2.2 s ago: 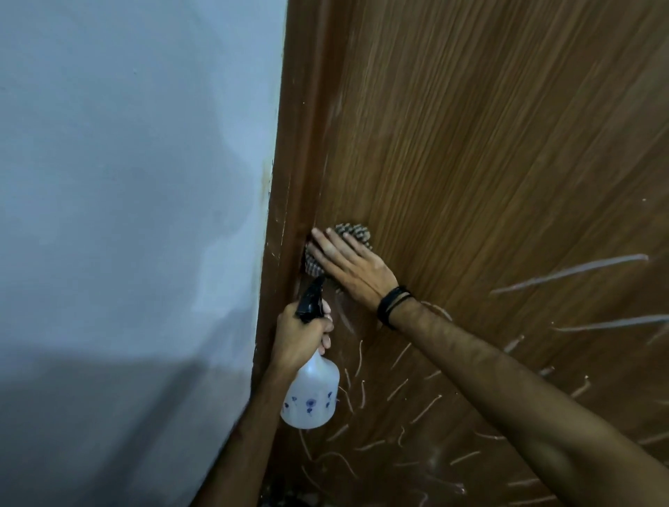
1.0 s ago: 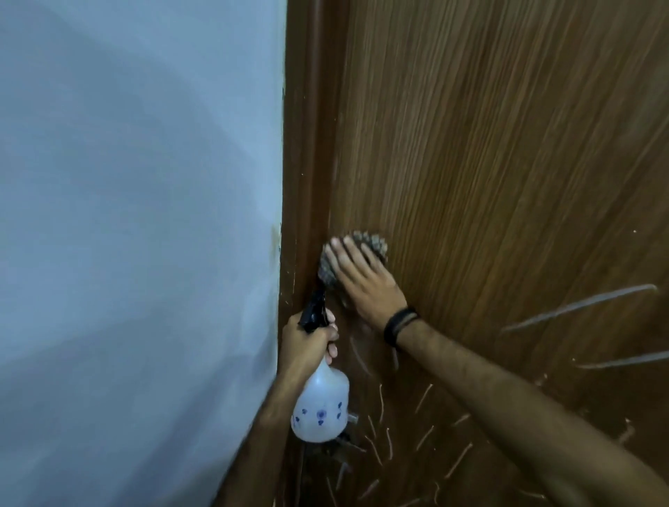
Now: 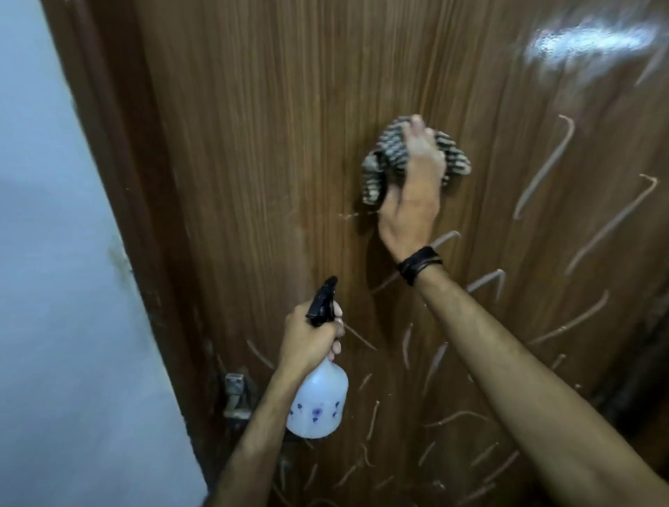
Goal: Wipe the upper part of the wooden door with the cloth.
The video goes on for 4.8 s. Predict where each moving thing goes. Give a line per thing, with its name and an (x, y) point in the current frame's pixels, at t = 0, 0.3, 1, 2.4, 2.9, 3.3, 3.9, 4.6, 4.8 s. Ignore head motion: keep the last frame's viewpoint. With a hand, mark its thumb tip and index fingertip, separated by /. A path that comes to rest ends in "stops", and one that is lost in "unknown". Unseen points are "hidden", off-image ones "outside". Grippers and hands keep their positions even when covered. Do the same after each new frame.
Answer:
white spray bottle with black nozzle: (319, 383) (377, 389) (382, 382) (389, 402) (418, 395) (429, 379) (476, 295) (465, 263) (459, 273)
black and white checkered cloth: (410, 159) (521, 224) (446, 228) (504, 297) (508, 284) (496, 305) (561, 228) (589, 104) (559, 171)
left hand: (334, 331)/(340, 321) (392, 341)/(397, 334) (387, 334)/(392, 323) (411, 359)/(416, 353) (434, 354)/(442, 345) (437, 332)/(441, 322) (513, 253)/(517, 247) (503, 215)/(515, 205) (498, 222)/(510, 215)
right hand: (401, 183)/(414, 128) (512, 235)/(539, 196) (423, 244)/(431, 205) (507, 298)/(530, 271) (481, 288)/(513, 254) (473, 312)/(494, 277) (531, 235)/(562, 195) (559, 111)/(599, 53) (515, 182)/(554, 133)

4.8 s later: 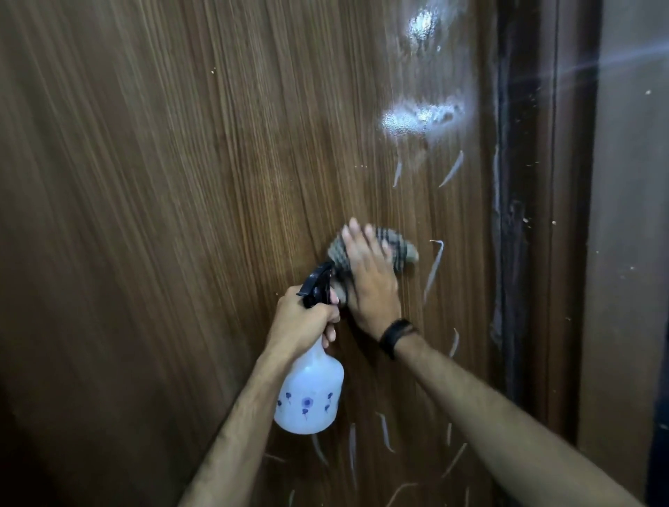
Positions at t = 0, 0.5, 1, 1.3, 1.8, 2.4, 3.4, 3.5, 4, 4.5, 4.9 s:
white spray bottle with black nozzle: (310, 371) (370, 388) (410, 349) (415, 311) (387, 281) (332, 263) (198, 241) (201, 232) (340, 229) (412, 237) (445, 251)
black and white checkered cloth: (369, 255) (436, 249) (452, 234) (454, 221) (448, 195) (395, 121) (230, 64) (224, 58) (404, 77) (449, 87) (476, 173)
left hand: (332, 313)/(337, 306) (393, 333)/(397, 332) (422, 299)/(429, 289) (430, 261)/(437, 254) (410, 227)/(414, 223) (349, 205)/(354, 195) (211, 172)/(216, 162) (214, 163)/(220, 151) (360, 171)/(366, 161) (433, 178)/(439, 173) (461, 197)/(465, 189)
right hand: (344, 269)/(353, 230) (421, 251)/(438, 220) (431, 245)/(446, 206) (427, 233)/(445, 194) (426, 203)/(442, 162) (376, 134)/(383, 86) (212, 87)/(189, 29) (205, 74)/(186, 19) (383, 84)/(396, 38) (427, 93)/(443, 45) (457, 181)/(478, 140)

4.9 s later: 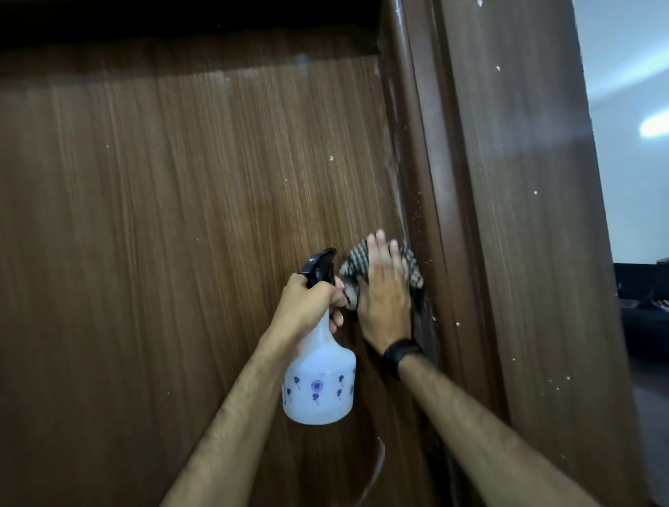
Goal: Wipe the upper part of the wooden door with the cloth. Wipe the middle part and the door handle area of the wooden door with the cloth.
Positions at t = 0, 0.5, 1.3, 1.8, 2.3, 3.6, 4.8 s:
white spray bottle with black nozzle: (320, 361) (319, 345) (315, 309) (311, 332) (317, 327) (274, 188) (271, 438)
black and white checkered cloth: (379, 269) (366, 173) (374, 163) (385, 259) (380, 210) (347, 73) (347, 318)
left hand: (341, 301)/(344, 293) (337, 284)/(339, 275) (338, 252)/(344, 243) (338, 279)/(344, 272) (345, 273)/(350, 268) (289, 137)/(292, 131) (284, 383)/(287, 374)
right hand: (364, 276)/(377, 238) (354, 181)/(364, 152) (373, 176)/(376, 155) (389, 265)/(400, 248) (385, 222)/(385, 206) (339, 83)/(343, 63) (351, 323)/(366, 301)

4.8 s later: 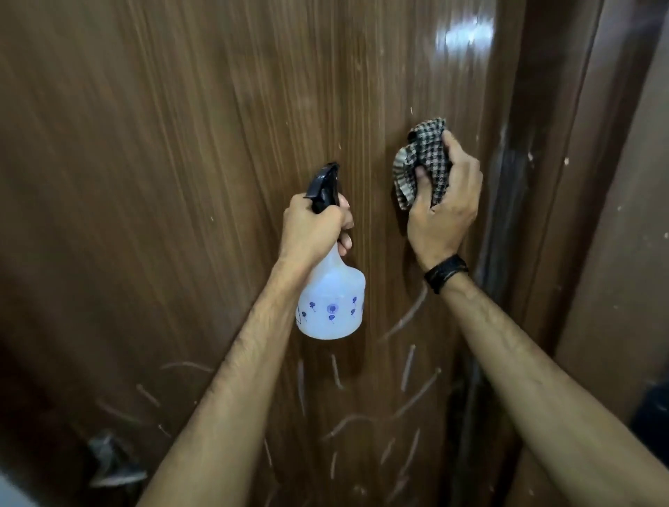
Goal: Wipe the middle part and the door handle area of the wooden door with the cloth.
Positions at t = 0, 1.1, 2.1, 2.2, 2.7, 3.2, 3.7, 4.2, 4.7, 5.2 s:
white spray bottle with black nozzle: (330, 278) (398, 452) (350, 492) (347, 494) outside outside outside outside outside outside
black and white checkered cloth: (422, 163) (426, 344) (388, 367) (381, 381) (353, 397) (337, 400) (331, 392) (306, 380) (304, 376) (271, 360)
left hand: (344, 229)/(349, 219) (402, 400)/(404, 390) (347, 437)/(351, 428) (345, 440)/(347, 431) (336, 458)/(339, 451) (320, 459)/(322, 449) (316, 468)/(318, 459) (289, 465)/(290, 455) (277, 463)/(279, 454) (260, 461)/(262, 453)
right hand: (428, 169)/(451, 142) (429, 356)/(425, 329) (376, 378)/(379, 358) (378, 388)/(374, 371) (364, 402)/(353, 392) (349, 404)/(339, 394) (338, 396)/(333, 388) (314, 385)/(307, 379) (308, 377)/(316, 366) (282, 363)/(278, 358)

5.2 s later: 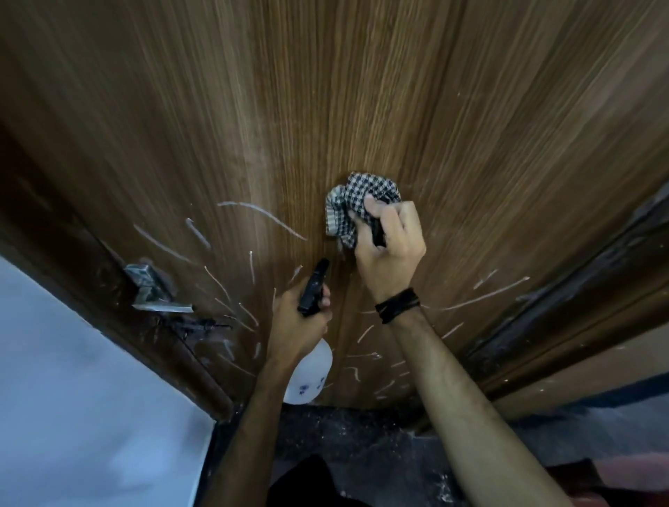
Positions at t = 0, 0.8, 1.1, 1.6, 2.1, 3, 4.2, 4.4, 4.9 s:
white spray bottle with black nozzle: (310, 353) (285, 362) (248, 351) (220, 347) (192, 354) (158, 359) (147, 364) (134, 367) (129, 373)
black and white checkered cloth: (361, 207) (314, 257) (284, 202) (263, 186) (215, 189) (189, 260) (101, 217) (135, 246) (68, 186)
left hand: (322, 307)/(328, 302) (293, 306)/(297, 302) (258, 297)/(262, 296) (229, 298)/(233, 291) (203, 305)/(204, 297) (165, 308)/(161, 298) (143, 318)/(146, 311) (128, 324)/(131, 317) (124, 329)/(125, 318)
right hand: (372, 214)/(373, 206) (320, 264)/(316, 257) (293, 208)/(288, 204) (270, 191)/(273, 172) (226, 195)/(220, 180) (196, 272)/(187, 256) (109, 221)/(76, 200) (131, 259)/(100, 239) (84, 196)/(41, 161)

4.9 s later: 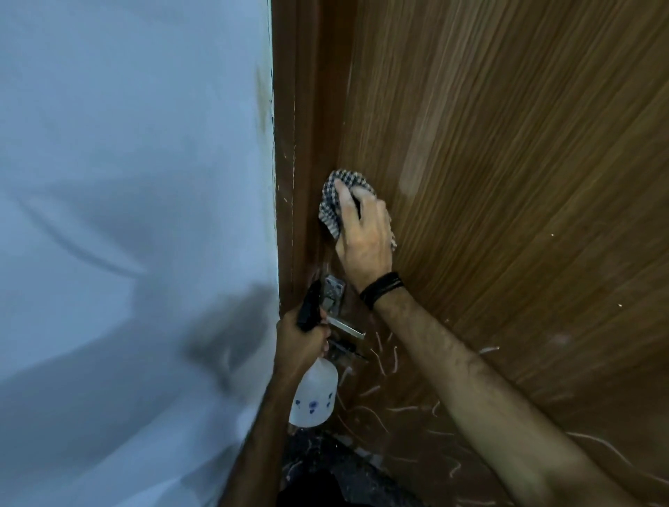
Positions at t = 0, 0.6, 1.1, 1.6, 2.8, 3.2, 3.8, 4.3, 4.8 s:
white spray bottle with black nozzle: (314, 374) (315, 380) (311, 397) (356, 414) (351, 419) (393, 439) (396, 430) (412, 442) (437, 460)
black and white checkered cloth: (350, 205) (350, 226) (371, 293) (455, 318) (432, 352) (490, 358) (475, 363) (492, 365) (545, 394)
left hand: (320, 331)/(327, 324) (321, 338)/(325, 329) (322, 349)/(327, 344) (370, 370)/(380, 369) (374, 383)/(383, 381) (420, 402)/(431, 401) (415, 398)/(428, 395) (437, 410)/(440, 411) (464, 425)/(481, 428)
right hand: (353, 215)/(346, 182) (352, 230)/(341, 202) (366, 304)/(355, 278) (459, 329)/(468, 309) (437, 364)/(440, 350) (496, 365)/(509, 361) (483, 375)/(495, 367) (498, 373)/(515, 372) (553, 399)/(570, 408)

